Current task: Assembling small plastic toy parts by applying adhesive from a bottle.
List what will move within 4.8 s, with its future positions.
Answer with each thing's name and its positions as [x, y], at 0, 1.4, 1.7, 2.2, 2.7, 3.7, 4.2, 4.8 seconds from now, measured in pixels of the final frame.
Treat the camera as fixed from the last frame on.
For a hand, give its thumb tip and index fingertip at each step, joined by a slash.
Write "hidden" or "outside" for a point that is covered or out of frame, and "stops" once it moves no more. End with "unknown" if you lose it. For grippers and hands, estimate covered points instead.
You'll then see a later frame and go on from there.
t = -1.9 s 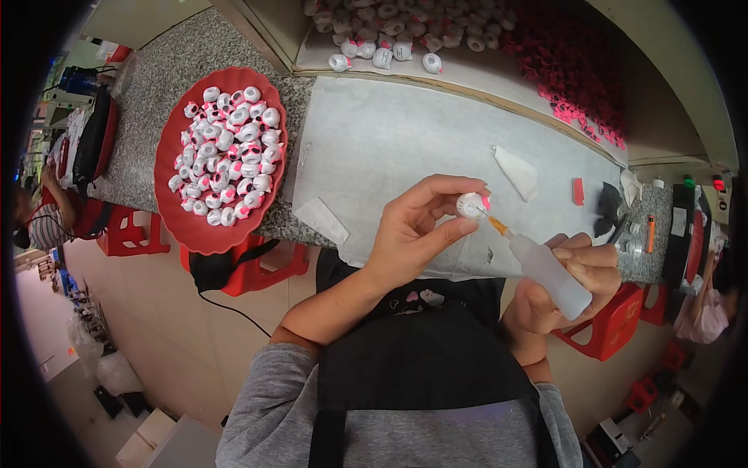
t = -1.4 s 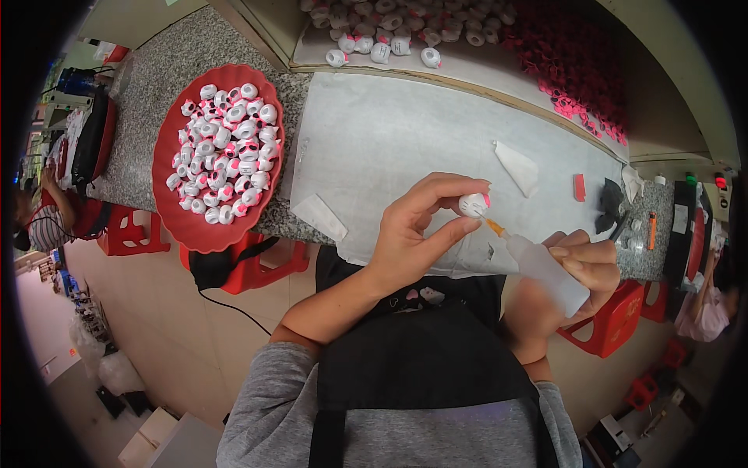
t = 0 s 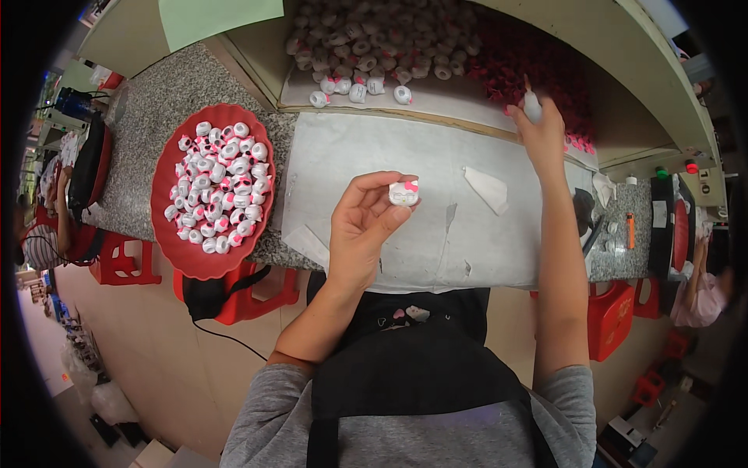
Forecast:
translucent glue bottle with orange needle tip: [532, 106] [510, 234] [499, 231] [495, 231] [484, 237] [488, 237] [489, 239] [495, 247]
white toy cat head with pink bow: [404, 193] [429, 209] [435, 215] [440, 226] [444, 236] [449, 235] [450, 234] [457, 246]
tiny pink toy sunglasses: hidden [460, 234] [445, 235] [444, 232] [447, 244] [451, 244] [453, 242] hidden
left hand: [405, 211]/[395, 175] [428, 226]/[425, 190] [430, 233]/[430, 198] [436, 242]/[438, 211] [434, 249]/[444, 219] [439, 252]/[449, 224] [438, 248]/[447, 221] [446, 261]/[453, 240]
right hand: [514, 108]/[521, 99] [469, 237]/[478, 229] [458, 238]/[465, 230] [456, 236]/[464, 227] [441, 253]/[447, 220] [448, 253]/[452, 222] [453, 248]/[452, 218] [457, 260]/[462, 230]

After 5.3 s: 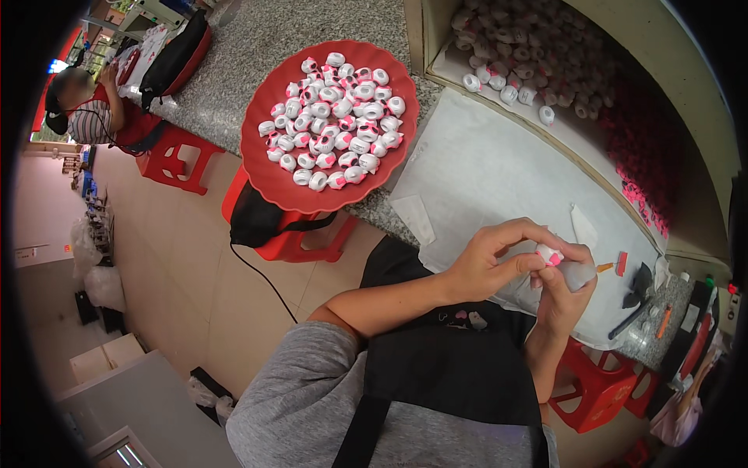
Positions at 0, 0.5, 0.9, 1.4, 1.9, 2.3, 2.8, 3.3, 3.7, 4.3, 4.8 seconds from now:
translucent glue bottle with orange needle tip: [577, 274] [580, 264] [591, 286] [612, 325] [610, 317] [611, 317] [606, 330] [610, 307] [584, 301] [564, 320] [561, 330]
black cloth scrap: [638, 285] [638, 285] [638, 285] [640, 281] [650, 287] [644, 287] [649, 269] [637, 275] stops
black craft knife: [629, 319] [629, 319] [629, 319] [629, 319] [629, 319] [629, 319] [629, 319] [629, 319] [628, 314] [643, 343] [617, 340]
left hand: [541, 266]/[554, 247] [503, 131]/[510, 104] [588, 189]/[588, 182] [637, 271]/[619, 264] [642, 291]/[639, 291] [642, 293]/[646, 284] [657, 280]/[658, 271] [624, 322]/[633, 307] [611, 276]/[613, 283] [597, 297]/[590, 316] [596, 313]/[588, 327]
right hand: [543, 268]/[556, 242] [580, 268]/[588, 240] [592, 290]/[599, 264] [625, 318]/[629, 302] [626, 306]/[629, 294] [627, 307]/[627, 295] [624, 321]/[621, 306] [614, 305]/[622, 300] [634, 312]/[651, 309] [634, 351]/[654, 336] [606, 346]/[620, 323]

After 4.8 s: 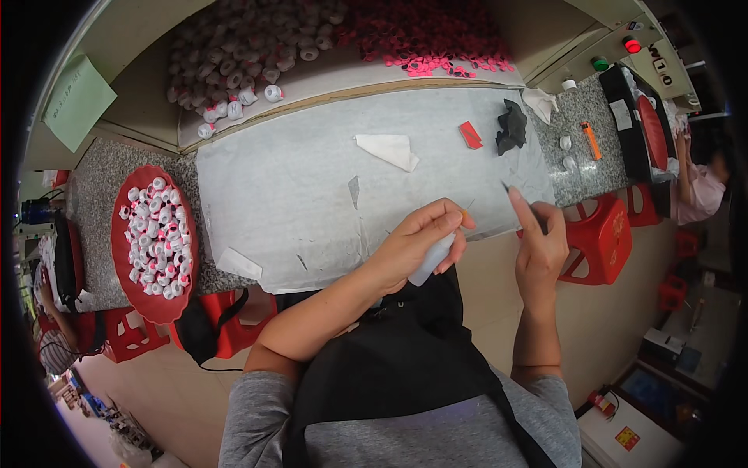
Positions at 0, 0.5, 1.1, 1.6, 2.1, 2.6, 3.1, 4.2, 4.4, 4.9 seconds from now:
translucent glue bottle with orange needle tip: [432, 257] [438, 258] [427, 250] [451, 229] [444, 220] [436, 210] [428, 192] [423, 160] [417, 160] [440, 167]
white toy cat head with pink bow: [273, 92] [273, 92] [273, 92] [273, 92] [273, 92] [273, 92] [273, 92] [276, 86] [279, 90] [289, 192]
black cloth scrap: [511, 126] [511, 126] [511, 126] [509, 136] [489, 166] [513, 113] [497, 115] stops
black craft knife: [528, 211] [518, 220] [507, 205] [546, 150] [544, 198] [540, 138] [541, 137] [523, 153] stops
left hand: [460, 212]/[467, 230] [462, 211]/[469, 235] [455, 205]/[458, 225] [474, 191]/[477, 205] [501, 204]/[492, 212] [455, 169]/[459, 185] [419, 139]/[435, 156] [281, 88]/[273, 80] [280, 96]/[278, 81] [292, 205]/[288, 184]
right hand: [523, 225]/[509, 195] [523, 228]/[506, 201] [502, 216]/[482, 194] [521, 155]/[526, 156] [514, 198]/[516, 192] [528, 141]/[543, 122] [538, 148]/[546, 122] [434, 159]/[424, 134] [428, 166]/[418, 133] [437, 174]/[456, 148]

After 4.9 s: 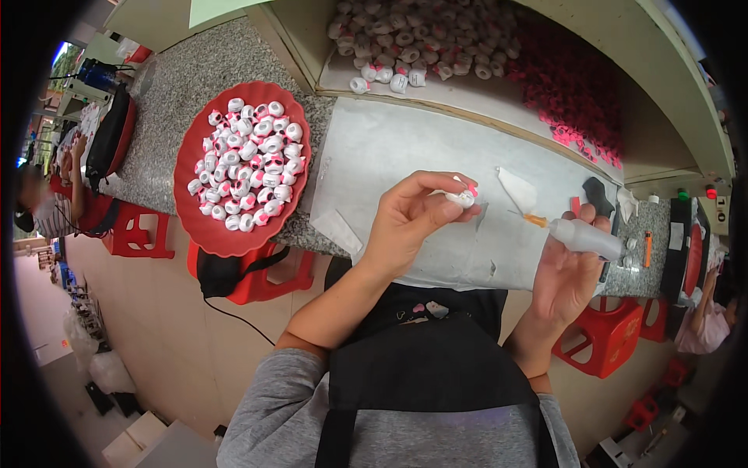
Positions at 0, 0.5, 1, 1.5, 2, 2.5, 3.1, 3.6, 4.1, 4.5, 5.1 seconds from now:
translucent glue bottle with orange needle tip: [583, 238] [547, 296] [542, 249] [590, 274] [546, 310] [542, 308] [543, 307] [541, 306] [539, 304] [535, 304] [543, 302]
white toy cat head with pink bow: [463, 197] [467, 216] [483, 231] [481, 221] [479, 224] [479, 225] [478, 223] [482, 226] stops
left hand: [457, 208]/[459, 188] [464, 240]/[464, 198] [478, 258]/[473, 201] [476, 245]/[474, 194] [473, 247]/[474, 203] [475, 250]/[474, 206] [473, 248]/[473, 204] [477, 251]/[477, 207] [479, 253]/[479, 212] stops
right hand: [586, 244]/[593, 228] [520, 325]/[576, 294] [534, 274]/[567, 242] [595, 295]/[603, 265] [521, 338]/[566, 302] [504, 329]/[566, 306] [515, 331]/[566, 304] [504, 328]/[560, 305] [513, 327]/[559, 301] [510, 325]/[555, 301] [524, 315]/[566, 301]

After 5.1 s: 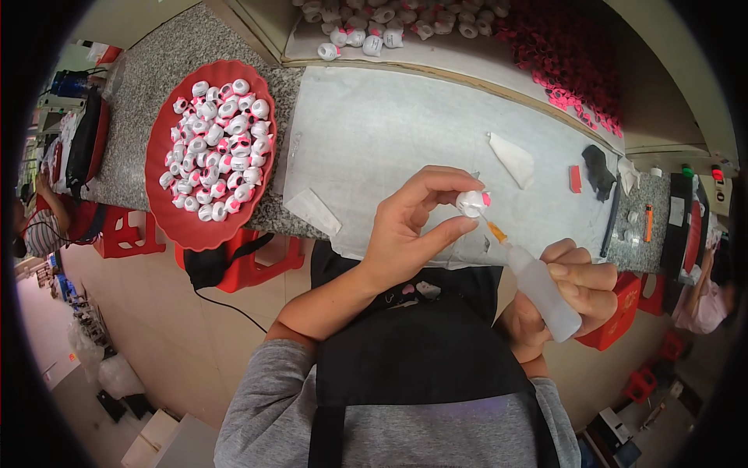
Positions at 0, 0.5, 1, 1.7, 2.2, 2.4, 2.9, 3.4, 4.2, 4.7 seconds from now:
translucent glue bottle with orange needle tip: [542, 291] [560, 90] [546, 81] [525, 203] [520, 202] [516, 207] [510, 219] [511, 212] [514, 212] [526, 198]
white toy cat head with pink bow: [473, 202] [401, 153] [416, 154] [455, 182] [461, 192] [455, 194] [469, 214] [471, 206] [473, 201] hidden
tiny pink toy sunglasses: hidden hidden [527, 72] [466, 205] [465, 200] [457, 202] [468, 224] [472, 216] hidden hidden
left hand: [467, 225]/[470, 186] [408, 178]/[390, 135] [418, 178]/[407, 136] [448, 200]/[447, 167] [454, 209]/[456, 179] [453, 215]/[451, 181] [454, 231]/[459, 203] [457, 220]/[466, 191] [455, 222]/[458, 188] [422, 50]/[429, 31]
right hand: [520, 307]/[569, 291] [544, 92]/[549, 79] [531, 83]/[531, 72] [480, 211]/[490, 200] [478, 204]/[488, 199] [469, 209]/[487, 196] [461, 234]/[472, 197] [466, 224]/[472, 187] [473, 220]/[474, 178] [495, 205]/[511, 159]

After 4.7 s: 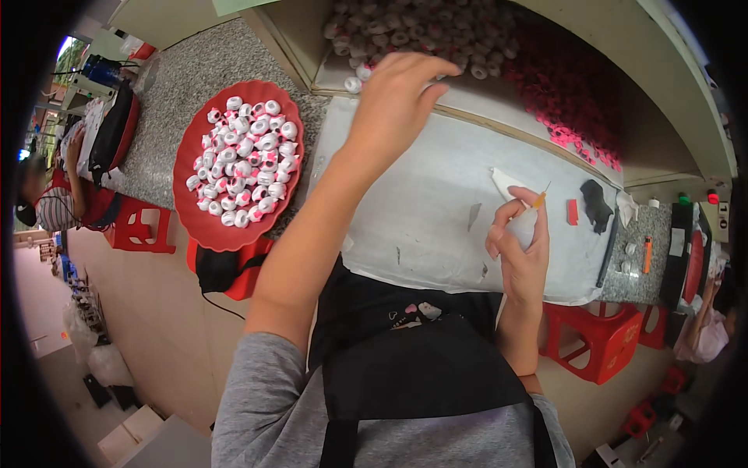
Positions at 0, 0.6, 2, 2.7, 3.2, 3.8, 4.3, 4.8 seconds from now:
translucent glue bottle with orange needle tip: [522, 227] [543, 238] [531, 304] [533, 306] [534, 305] [532, 304] [526, 305] [567, 223]
white toy cat head with pink bow: [478, 71] [487, 110] [466, 220] [468, 223] [469, 223] [469, 224] [471, 225] [427, 186]
left hand: [437, 89]/[443, 72] [486, 110]/[491, 107] [460, 241]/[462, 207] [462, 246]/[459, 204] [463, 245]/[460, 204] [465, 245]/[464, 205] [464, 245]/[469, 213] [428, 209]/[418, 171]
right hand: [494, 232]/[511, 191] [540, 248]/[547, 219] [489, 322]/[552, 303] [496, 326]/[558, 305] [496, 323]/[560, 307] [492, 324]/[558, 306] [501, 319]/[548, 305] [553, 219]/[575, 209]

